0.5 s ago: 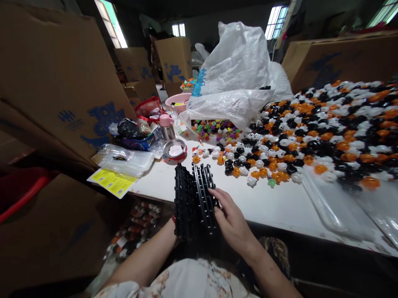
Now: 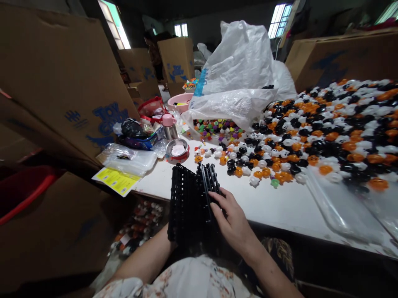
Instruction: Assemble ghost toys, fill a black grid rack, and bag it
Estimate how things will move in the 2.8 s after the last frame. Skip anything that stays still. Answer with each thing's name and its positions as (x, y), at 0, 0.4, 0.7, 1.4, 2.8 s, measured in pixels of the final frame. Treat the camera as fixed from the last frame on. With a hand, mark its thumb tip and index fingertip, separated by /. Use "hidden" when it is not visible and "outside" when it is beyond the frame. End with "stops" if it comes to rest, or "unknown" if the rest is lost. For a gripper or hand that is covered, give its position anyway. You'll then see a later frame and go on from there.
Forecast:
stack of black grid racks: (193, 203) (205, 199) (210, 195) (212, 195) (206, 193)
right hand: (214, 207)/(209, 192) (218, 208)/(213, 193) (220, 203)/(215, 196) (218, 209)/(218, 195) (213, 202)/(207, 195)

